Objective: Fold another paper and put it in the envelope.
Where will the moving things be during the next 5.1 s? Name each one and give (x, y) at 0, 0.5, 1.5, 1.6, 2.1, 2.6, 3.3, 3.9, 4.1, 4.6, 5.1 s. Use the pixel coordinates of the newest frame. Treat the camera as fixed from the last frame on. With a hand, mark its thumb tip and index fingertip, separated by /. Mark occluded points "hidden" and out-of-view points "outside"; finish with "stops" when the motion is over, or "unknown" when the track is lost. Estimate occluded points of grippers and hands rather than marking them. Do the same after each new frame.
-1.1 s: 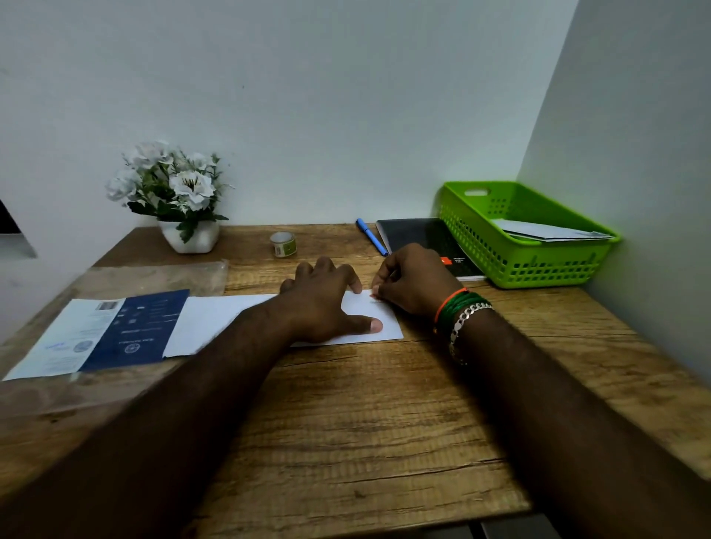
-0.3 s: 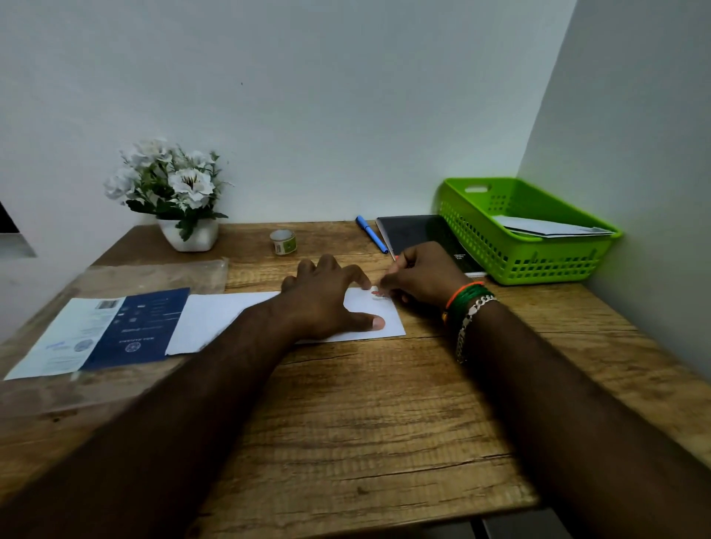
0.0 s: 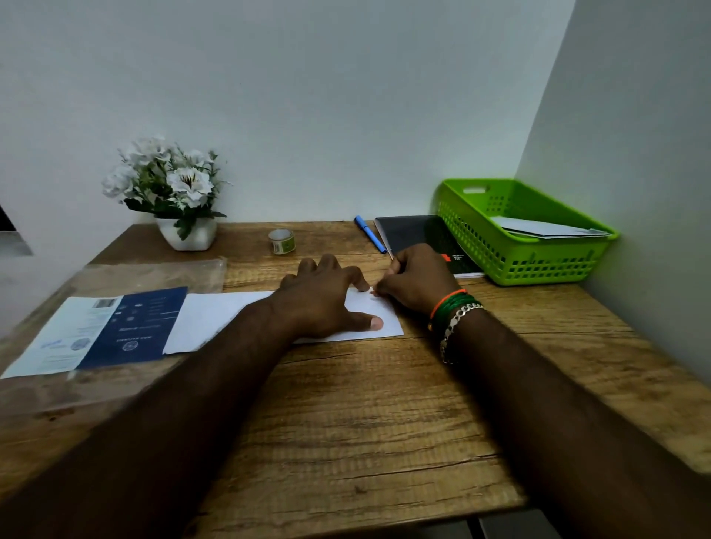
white envelope with red stamp: (282, 317) (282, 317) (282, 317) (282, 317) (282, 317) (282, 317) (282, 317) (278, 320) (282, 318) (322, 285) (534, 227)
left hand: (380, 323)/(367, 286) (379, 324)/(365, 287) (379, 324)/(365, 284) (380, 323)/(365, 282) (380, 323)/(363, 282) (379, 323)/(361, 281) (381, 323)/(359, 280) (355, 280)/(356, 260) (355, 279)/(357, 259) (254, 253)/(206, 231) (401, 180)/(391, 181)
right hand: (378, 287)/(387, 286) (371, 297)/(382, 296) (373, 286)/(383, 286) (373, 294)/(387, 291) (376, 294)/(388, 292) (378, 288)/(389, 290) (377, 264)/(387, 273) (360, 287)/(366, 282) (363, 287)/(365, 283) (400, 281)/(402, 280) (644, 253)/(645, 257)

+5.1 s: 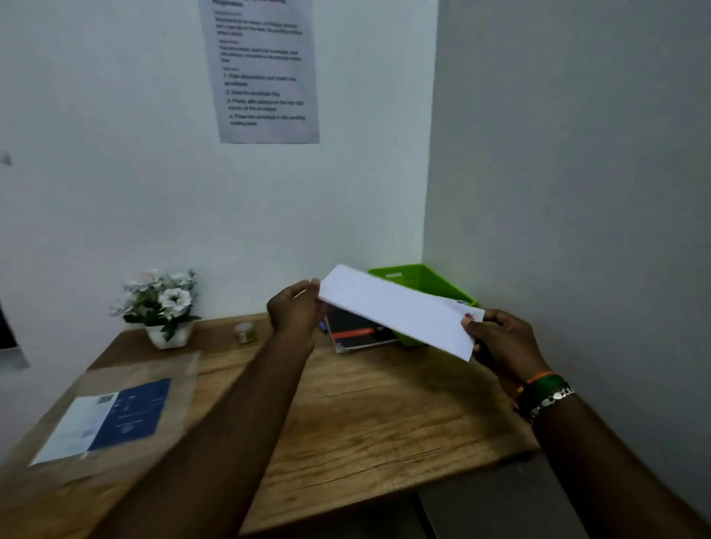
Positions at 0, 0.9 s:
white envelope with red stamp: (400, 310) (430, 303)
left hand: (320, 286)/(316, 287) (415, 339)/(412, 303)
right hand: (463, 319)/(466, 321) (438, 344)/(435, 316)

